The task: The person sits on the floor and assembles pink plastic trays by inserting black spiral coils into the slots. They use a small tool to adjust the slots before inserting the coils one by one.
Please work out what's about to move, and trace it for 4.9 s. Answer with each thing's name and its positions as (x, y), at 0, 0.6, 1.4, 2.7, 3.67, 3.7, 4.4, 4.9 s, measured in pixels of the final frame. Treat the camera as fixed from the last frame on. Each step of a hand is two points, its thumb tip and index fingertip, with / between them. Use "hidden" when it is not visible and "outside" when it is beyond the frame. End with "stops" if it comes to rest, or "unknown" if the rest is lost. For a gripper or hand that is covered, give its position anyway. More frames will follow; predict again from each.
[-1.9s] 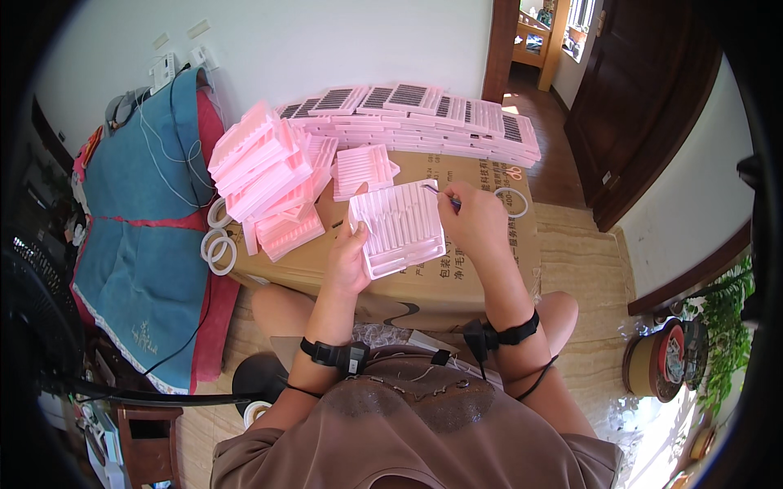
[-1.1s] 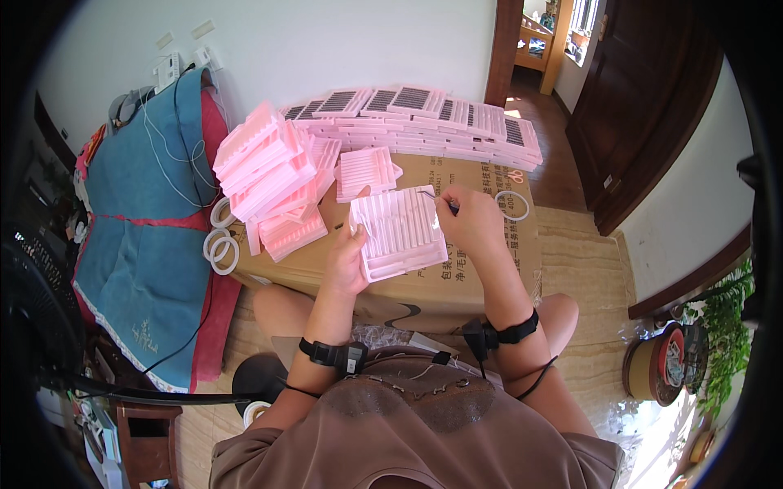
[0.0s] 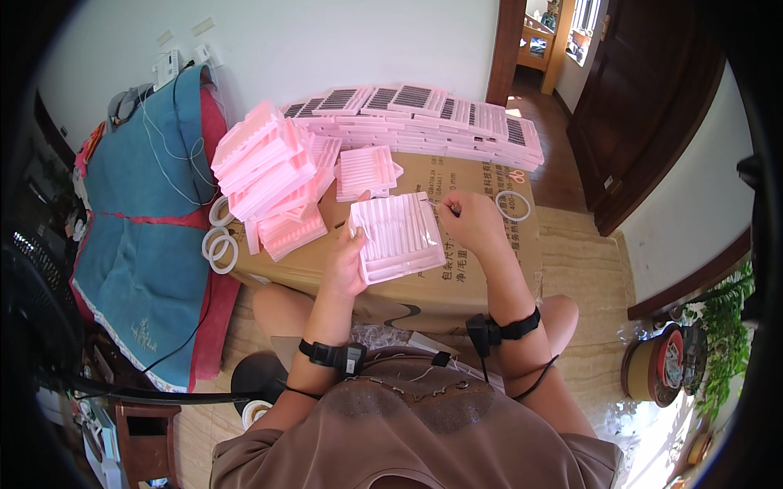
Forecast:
pink slotted plastic tray: (398, 236) (390, 224) (402, 228) (398, 220) (411, 229) (411, 229) (408, 231) (400, 227)
iridescent metal tweezers: (447, 207) (441, 239) (437, 224) (412, 251) (416, 221) (417, 223) (410, 211) (402, 236)
left hand: (364, 226)/(369, 195) (353, 220)/(358, 193) (372, 217)/(376, 189) (365, 209)/(370, 183) (378, 212)/(383, 186) stops
right hand: (443, 207)/(447, 208) (439, 239)/(444, 240) (429, 231)/(429, 224) (411, 272)/(409, 259) (410, 229)/(414, 224) (407, 237)/(411, 231) (397, 226)/(402, 222) (394, 258)/(392, 248)

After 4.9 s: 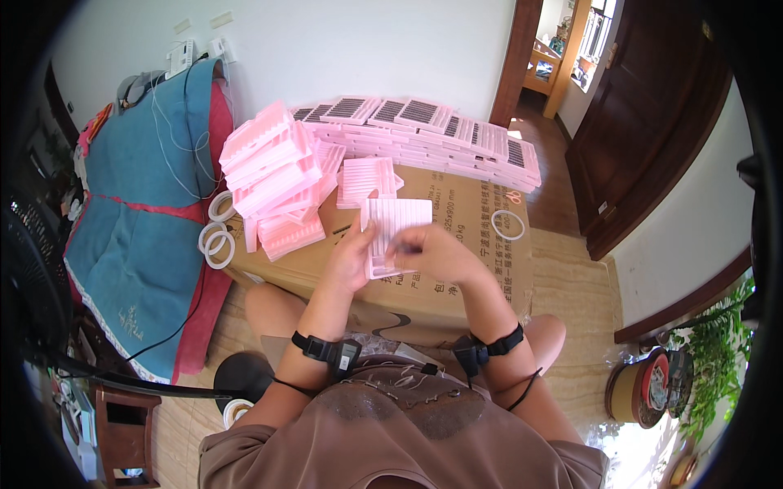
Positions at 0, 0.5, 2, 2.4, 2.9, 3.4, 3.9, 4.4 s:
pink slotted plastic tray: (398, 237) (401, 244) (461, 195) stops
pink slotted plastic tray: (366, 181) (366, 181) (368, 178) (398, 174) (418, 225) (415, 253) stops
iridescent metal tweezers: (400, 246) (407, 224) (479, 232) (464, 211) (474, 228) (422, 253) (411, 249) (408, 254)
left hand: (376, 222)/(379, 194) (373, 224)/(380, 196) (367, 200)/(370, 191) (379, 195)/(384, 187) (388, 228)/(375, 201) (396, 238)/(399, 216) (384, 235)/(402, 219) (381, 235)/(397, 220)
right hand: (390, 266)/(389, 257) (396, 238)/(402, 235) (465, 232)/(468, 233) (456, 212)/(451, 218) (456, 227)/(450, 220) (426, 256)/(423, 249) (416, 253)/(415, 247) (412, 258)/(411, 255)

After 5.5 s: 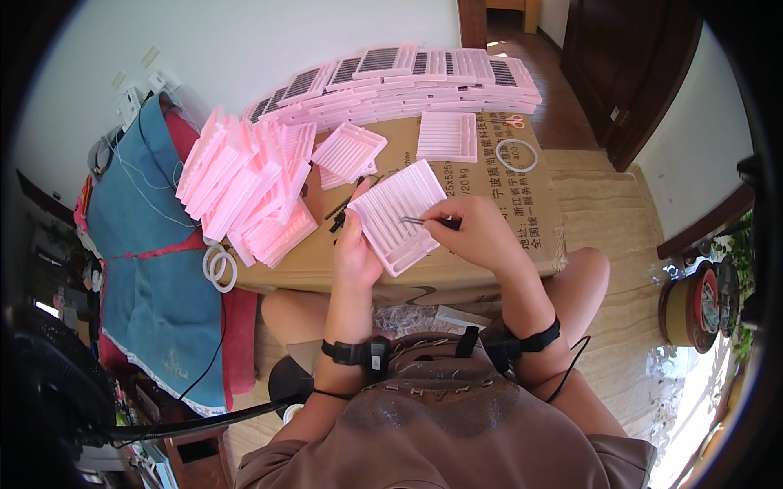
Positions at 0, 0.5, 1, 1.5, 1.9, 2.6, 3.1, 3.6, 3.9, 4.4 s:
iridescent metal tweezers: (433, 221) (408, 205) (402, 211) (400, 209) (400, 212) (406, 205) (417, 200) (418, 201) (417, 201) (414, 207)
left hand: (348, 206)/(369, 181) (364, 209)/(383, 182) stops
right hand: (432, 231)/(429, 227) (413, 209)/(415, 208) (408, 217)/(410, 217) (406, 217)/(410, 219) (406, 218)/(409, 220) (413, 209)/(415, 210) (418, 202)/(418, 197) (419, 205)/(420, 205) (418, 204)/(418, 200) (420, 209)/(423, 213)

